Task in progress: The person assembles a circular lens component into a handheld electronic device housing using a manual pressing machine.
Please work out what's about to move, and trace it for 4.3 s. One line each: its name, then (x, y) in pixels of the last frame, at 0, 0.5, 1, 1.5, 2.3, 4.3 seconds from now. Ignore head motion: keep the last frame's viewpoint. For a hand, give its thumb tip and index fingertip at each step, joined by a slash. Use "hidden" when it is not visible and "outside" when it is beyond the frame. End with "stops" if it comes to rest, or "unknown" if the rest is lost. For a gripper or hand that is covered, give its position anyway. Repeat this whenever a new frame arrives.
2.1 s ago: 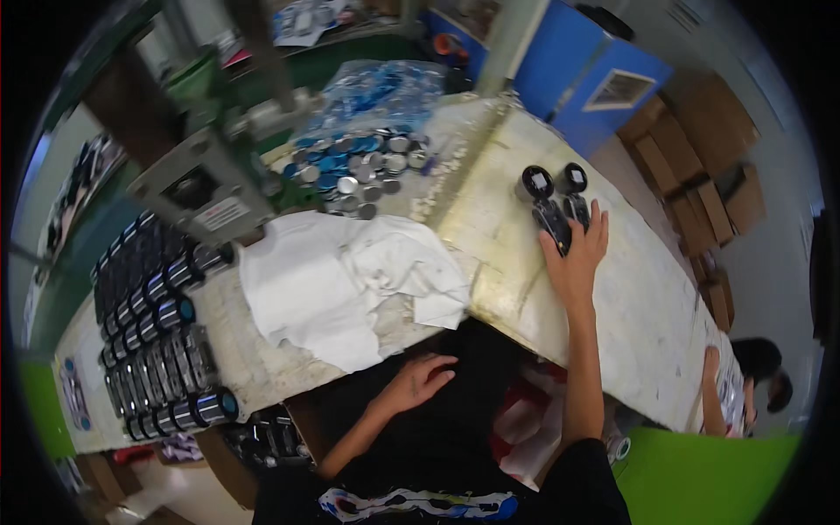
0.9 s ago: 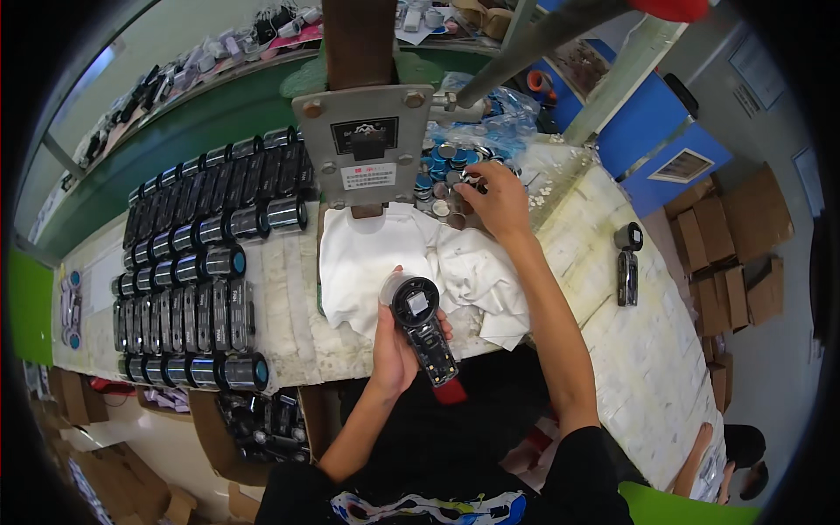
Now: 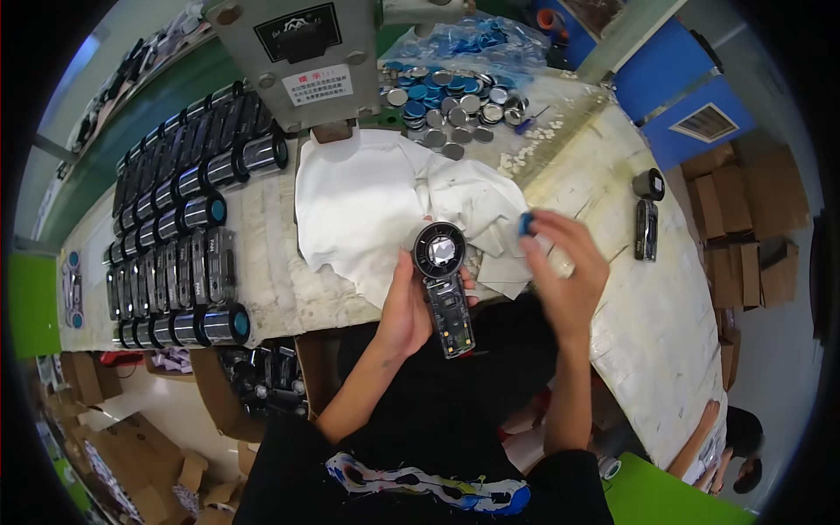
black handheld fan housing: (445, 289) (449, 292) (448, 294) (448, 295) (393, 276) (363, 207)
round blue cap: (526, 224) (449, 252) (451, 251) (458, 257) (381, 205) hidden
left hand: (395, 248)/(447, 236) (406, 250)/(436, 225) (405, 251)/(434, 224) (427, 263)/(440, 240) (358, 241)/(414, 236) (333, 204)/(402, 205)
right hand: (529, 243)/(538, 226) (452, 271)/(460, 251) (453, 276)/(458, 257) (464, 299)/(461, 266) (395, 369)/(424, 294) unknown

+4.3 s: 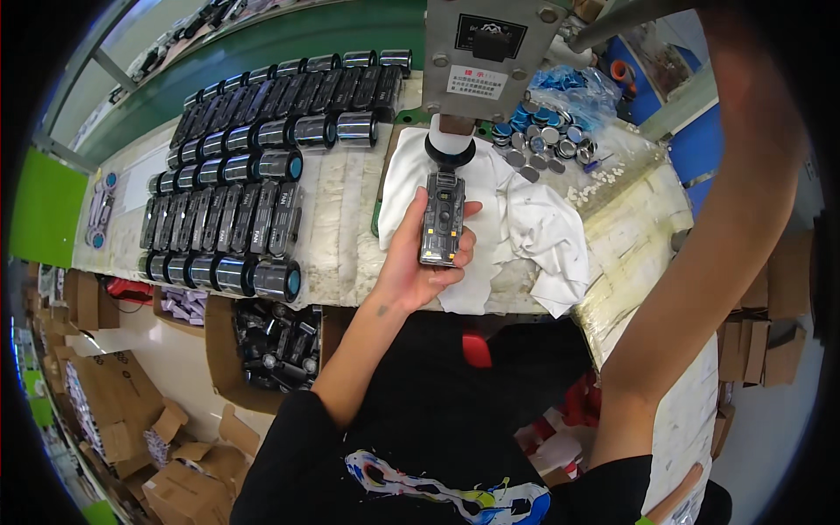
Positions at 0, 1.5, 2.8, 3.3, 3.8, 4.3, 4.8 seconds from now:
black handheld fan housing: (444, 201) (439, 204) (426, 246) (320, 194) (321, 187) (315, 184) (312, 188)
round blue cap: hidden hidden (448, 188) (392, 176) (344, 168) (332, 163) (330, 166)
press lever with red knob: (633, 14) (634, 84) (631, 12) (624, 19) (625, 15) (622, 18) (617, 17)
left hand: (416, 191)/(479, 208) (408, 195)/(470, 210) (427, 266)/(439, 260) (331, 234)/(301, 204) (323, 217)/(303, 185) stops

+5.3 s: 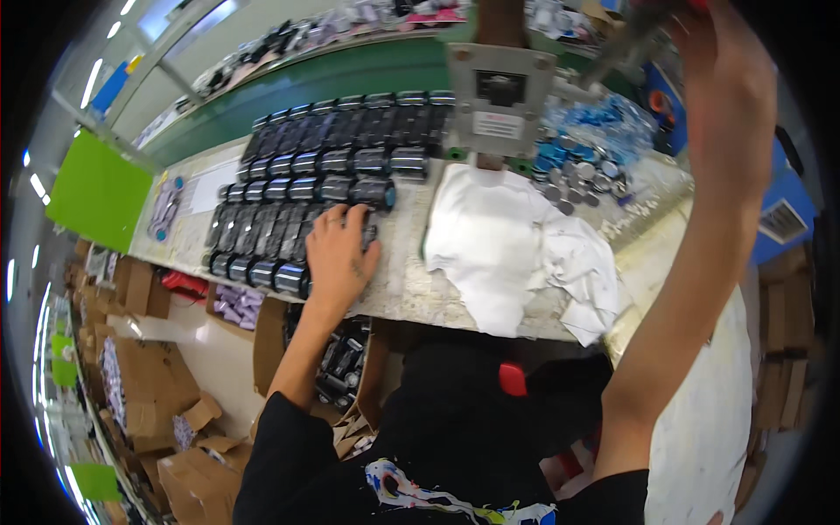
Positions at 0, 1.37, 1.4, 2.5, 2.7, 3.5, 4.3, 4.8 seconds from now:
black handheld fan housing: (371, 214) (358, 229) stops
black handheld fan housing: hidden (538, 293) (532, 287) (507, 300) (531, 324) (532, 338) (529, 339) (534, 354)
round blue cap: hidden hidden hidden (645, 268) (642, 268) (553, 296) (549, 294) (563, 321)
press lever with red knob: (625, 43) (575, 65) (575, 65) hidden hidden hidden hidden hidden
left hand: (372, 244)/(363, 208) (500, 284)/(542, 281) (494, 279)/(538, 277) (482, 280)/(528, 293) (509, 298)/(550, 316) (519, 313)/(549, 343) (518, 312)/(543, 350) (526, 335)/(544, 352)

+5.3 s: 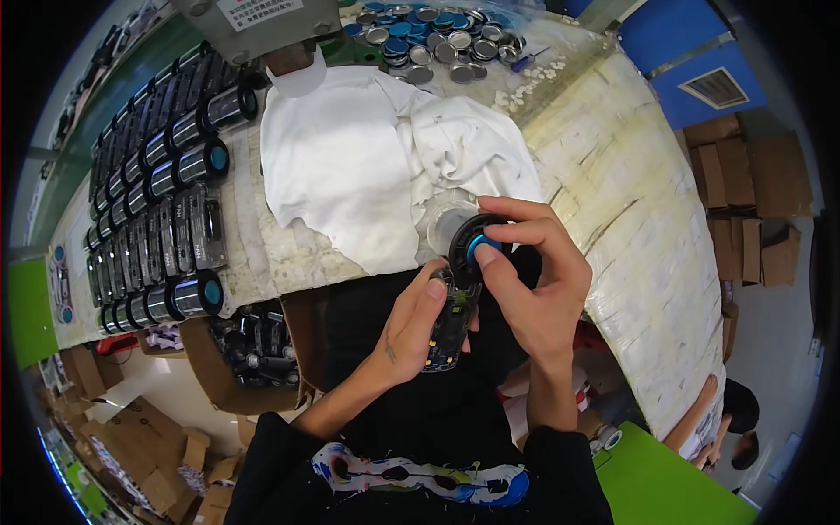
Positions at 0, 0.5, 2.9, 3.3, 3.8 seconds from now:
black handheld fan housing: (455, 291) (447, 292) (325, 152) stops
round blue cap: (483, 248) (465, 237) hidden hidden hidden
left hand: (439, 275)/(468, 285) (415, 260)/(478, 276) (295, 152)/(356, 133) stops
right hand: (491, 254)/(493, 235) (580, 236)/(569, 215) unknown

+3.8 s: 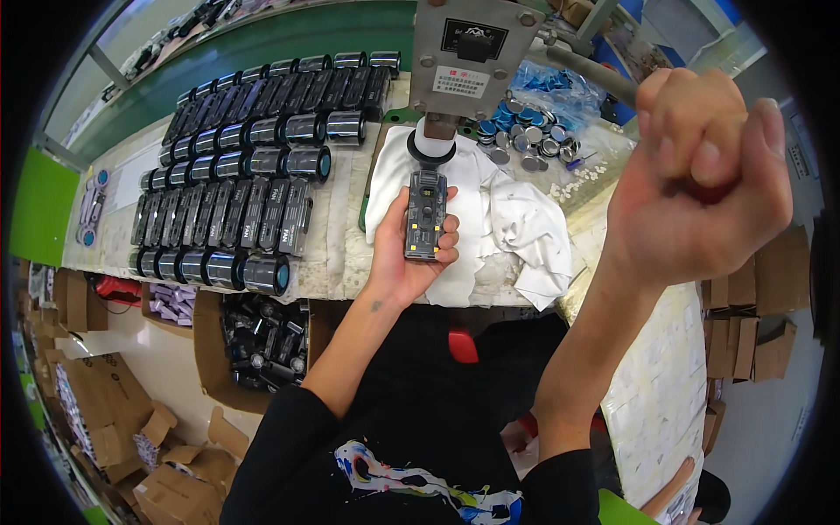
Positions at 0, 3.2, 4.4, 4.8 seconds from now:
black handheld fan housing: (425, 197) (324, 238) (317, 231) (317, 231)
press lever with red knob: (612, 83) (583, 8) stops
left hand: (404, 188)/(454, 191) (330, 218)/(321, 178) (314, 240)/(268, 203) (295, 220)/(261, 194)

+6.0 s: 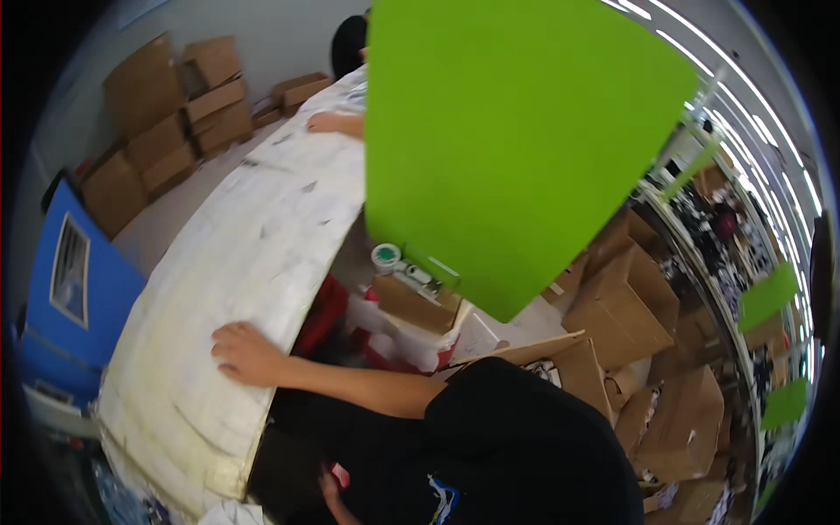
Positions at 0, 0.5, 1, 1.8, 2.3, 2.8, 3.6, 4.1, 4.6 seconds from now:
left hand: (320, 460)/(325, 464) (315, 462)/(319, 465) (313, 463)/(316, 468) (308, 464)/(310, 466) (322, 465)/(328, 472) (359, 444)/(337, 457) (365, 448)/(343, 459) (365, 450)/(342, 462) unknown

